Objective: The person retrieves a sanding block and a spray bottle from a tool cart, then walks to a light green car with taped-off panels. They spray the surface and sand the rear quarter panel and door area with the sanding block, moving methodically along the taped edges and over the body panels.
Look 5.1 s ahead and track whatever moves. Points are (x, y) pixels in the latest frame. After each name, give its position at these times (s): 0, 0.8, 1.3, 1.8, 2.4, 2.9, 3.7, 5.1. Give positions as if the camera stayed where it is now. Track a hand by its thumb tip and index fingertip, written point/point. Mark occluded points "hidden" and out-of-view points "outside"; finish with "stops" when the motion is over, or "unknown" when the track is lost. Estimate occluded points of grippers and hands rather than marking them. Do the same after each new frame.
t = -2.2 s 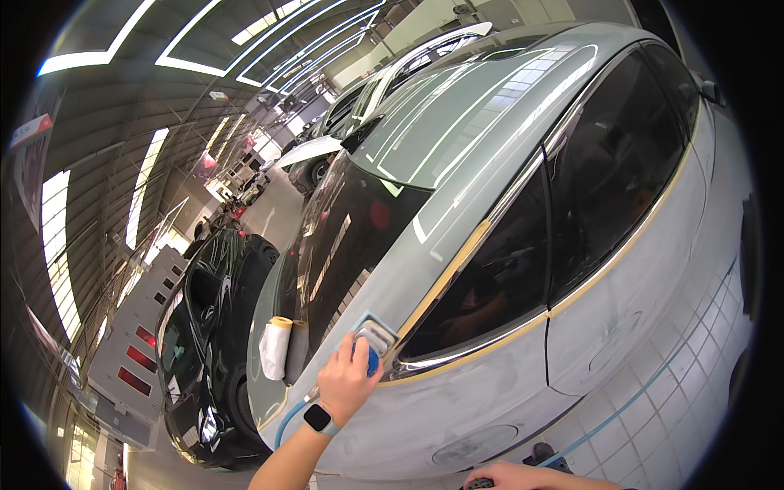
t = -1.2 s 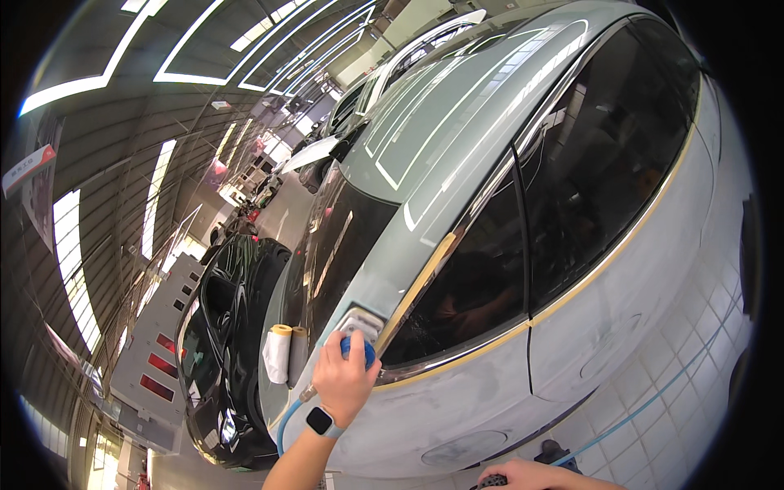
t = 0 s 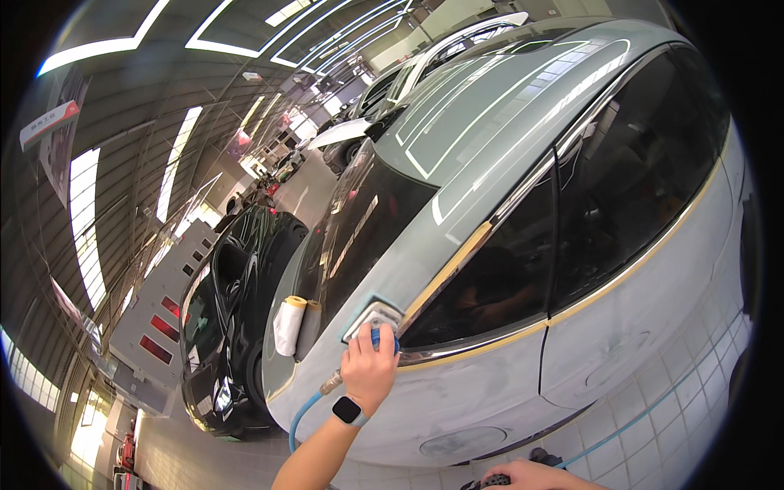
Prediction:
pneumatic sander with blue top: (376, 327) (363, 326) (391, 282) (379, 313) (358, 335) (365, 282) (305, 367) (327, 348)
blue air hose: (571, 462) (594, 452) (581, 458) (570, 455) (547, 465) (585, 445) hidden (287, 444)
left hand: (391, 353)/(386, 326) (368, 340)/(358, 320) (392, 299)/(385, 272) (383, 331)/(374, 309) (362, 352)/(352, 332) (368, 292)/(360, 267) (307, 366)/(298, 356) (330, 356)/(319, 343)
right hand: outside/(487, 485) outside/(454, 483) outside/(429, 488) outside outside/(429, 488) outside/(427, 483) outside outside

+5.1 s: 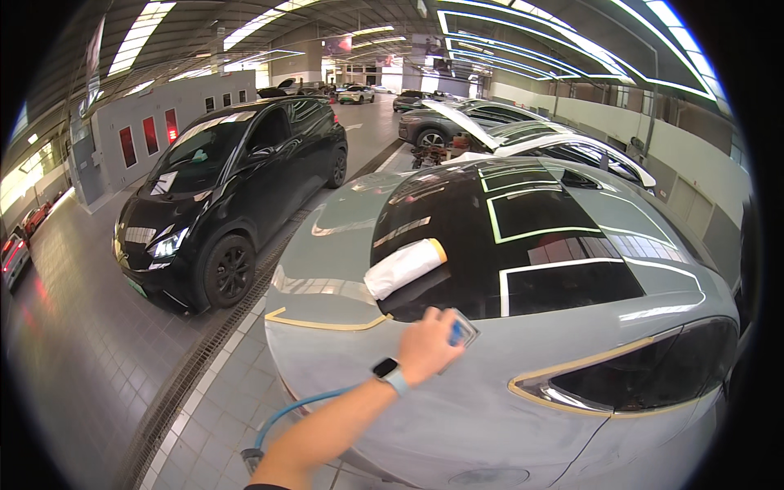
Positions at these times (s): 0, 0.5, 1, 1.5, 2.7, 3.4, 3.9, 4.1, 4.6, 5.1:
pneumatic sander with blue top: (458, 332) (395, 335) (442, 337) (433, 345) (473, 376) (415, 359) (406, 350) (431, 352) (348, 354) (347, 349)
blue air hose: (294, 405) hidden hidden hidden hidden hidden hidden (281, 416) (252, 382) (228, 349)
left hand: (456, 342)/(449, 319) (401, 340)/(392, 317) (445, 349)/(437, 326) (443, 349)/(427, 331) (483, 380)/(465, 369) (422, 360)/(400, 346) (410, 361)/(396, 338) (429, 367)/(422, 341) (347, 364)/(344, 341) (341, 360)/(347, 339)
right hand: outside outside outside outside outside outside outside outside outside outside/(334, 477)

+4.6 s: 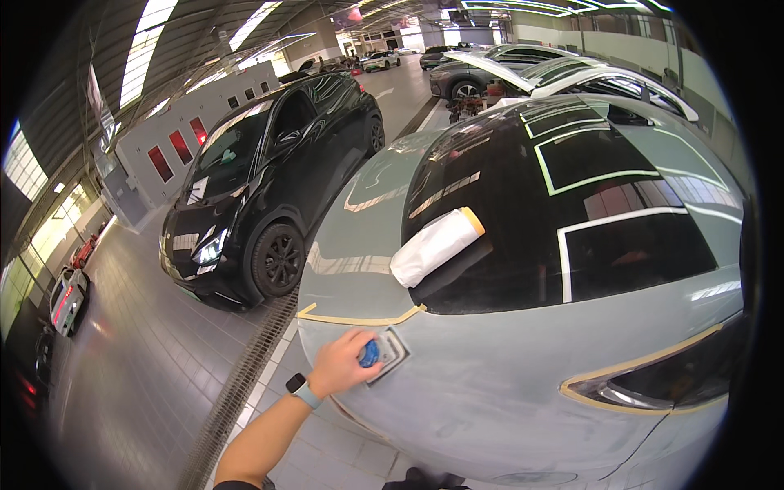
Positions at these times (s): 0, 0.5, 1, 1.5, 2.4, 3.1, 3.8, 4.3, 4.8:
pneumatic sander with blue top: (380, 353) (378, 347) (458, 330) (406, 353) (364, 342) (390, 344) (294, 333) (305, 336) (307, 332)
blue air hose: (280, 391) (256, 358) (286, 340) (259, 351) (252, 420) (260, 430) (248, 431) stops
left hand: (380, 364)/(375, 338) (373, 360)/(377, 337) (452, 345)/(457, 316) (396, 369)/(406, 343) (352, 353)/(364, 332) (379, 357)/(391, 334) (289, 344)/(293, 323) (299, 347)/(305, 326) (303, 344)/(309, 322)
right hand: outside outside/(363, 483) outside/(351, 483) outside/(353, 482) (282, 448)/(302, 441) (296, 455)/(314, 447) (290, 447)/(306, 437) stops

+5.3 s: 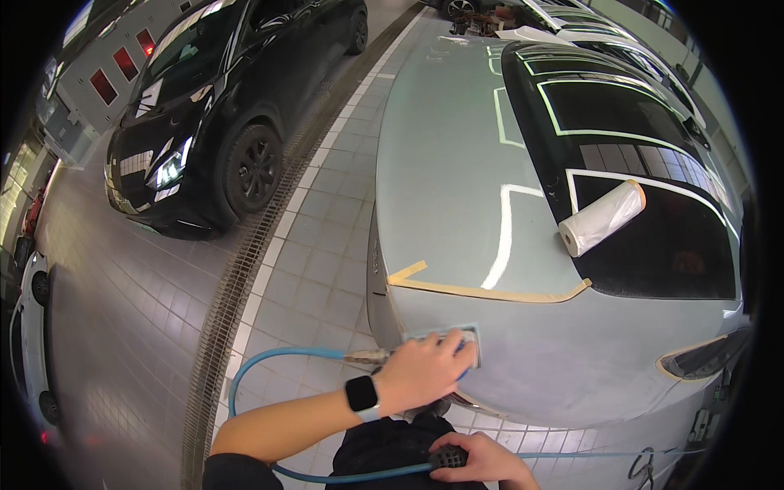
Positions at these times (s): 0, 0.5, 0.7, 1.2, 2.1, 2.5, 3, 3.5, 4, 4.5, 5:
pneumatic sander with blue top: (453, 354) (403, 311) (432, 341) (458, 361) (390, 351) (386, 344) (396, 335) (403, 339) (391, 313) (406, 349) (455, 392)
blue air hose: (355, 478) (358, 479) outside outside (390, 431) (454, 443) (437, 447) (461, 437) (453, 437) (492, 450) (530, 430)
left hand: (449, 378)/(466, 345) (396, 329)/(402, 299) (425, 361)/(432, 333) (452, 375)/(451, 353) (391, 351)/(372, 334) (366, 335)/(375, 328) (379, 323)/(387, 322) (396, 331)/(397, 329) (386, 306)/(387, 302) (401, 342)/(401, 339) (448, 393)/(438, 385)
right hand: (432, 477)/(433, 453) (420, 486)/(422, 462) outside/(444, 471) outside (561, 486)/(567, 476) outside outside outside outside/(580, 484) (600, 485)/(601, 478) (622, 462)/(622, 459)

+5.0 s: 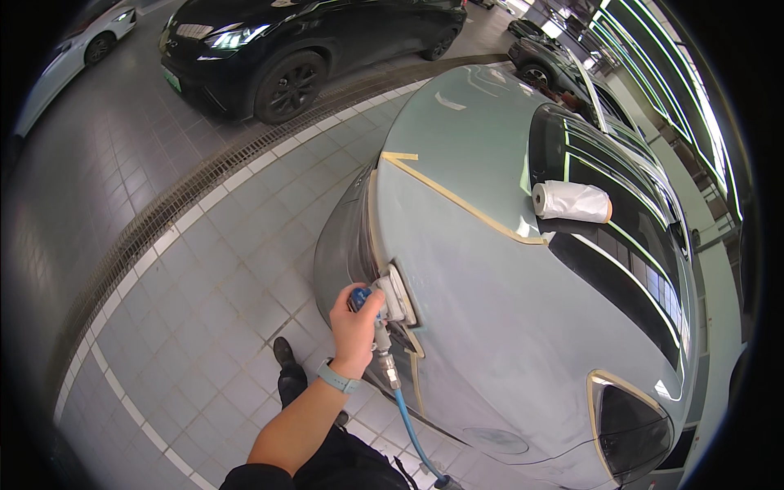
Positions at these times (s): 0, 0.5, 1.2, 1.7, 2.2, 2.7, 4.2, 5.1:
pneumatic sander with blue top: (383, 299) (419, 350) (415, 350) (381, 260) (386, 188) (455, 295) (570, 398) (574, 436)
blue air hose: (415, 441) (442, 443) (416, 448) (384, 419) (356, 437) (389, 481) (491, 473) outside
left hand: (377, 292)/(369, 286) (421, 350)/(403, 344) (423, 353)/(399, 341) (385, 254)/(365, 246) (390, 185)/(370, 165) (454, 310)/(451, 281) (559, 408)/(567, 407) (560, 442)/(580, 438)
right hand: outside outside outside outside outside/(433, 484) outside (481, 485)/(482, 471) outside

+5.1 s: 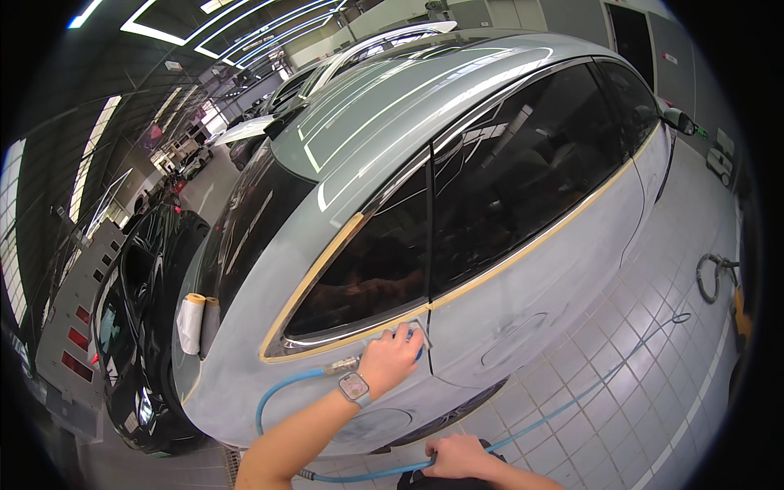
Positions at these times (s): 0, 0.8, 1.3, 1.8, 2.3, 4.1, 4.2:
pneumatic sander with blue top: (410, 342) (384, 457) outside (362, 469) (269, 435) (422, 341) (422, 340)
blue air hose: (380, 474) (471, 470) (471, 470) (471, 470) (425, 487) (540, 378) (541, 376)
light green car's rear door: (545, 233) (550, 231) (550, 251) (547, 233) (538, 238) stops
left hand: (411, 363)/(416, 335) (386, 460)/(373, 441) outside/(355, 481) (364, 475)/(337, 451) (255, 434)/(252, 437) (437, 342)/(411, 341) (437, 342)/(411, 340)
right hand: (425, 473)/(433, 456) (511, 344)/(504, 355) (528, 349)/(522, 355) (495, 341)/(507, 342) (506, 451)/(512, 449) (556, 376)/(570, 365) (554, 374)/(569, 365)

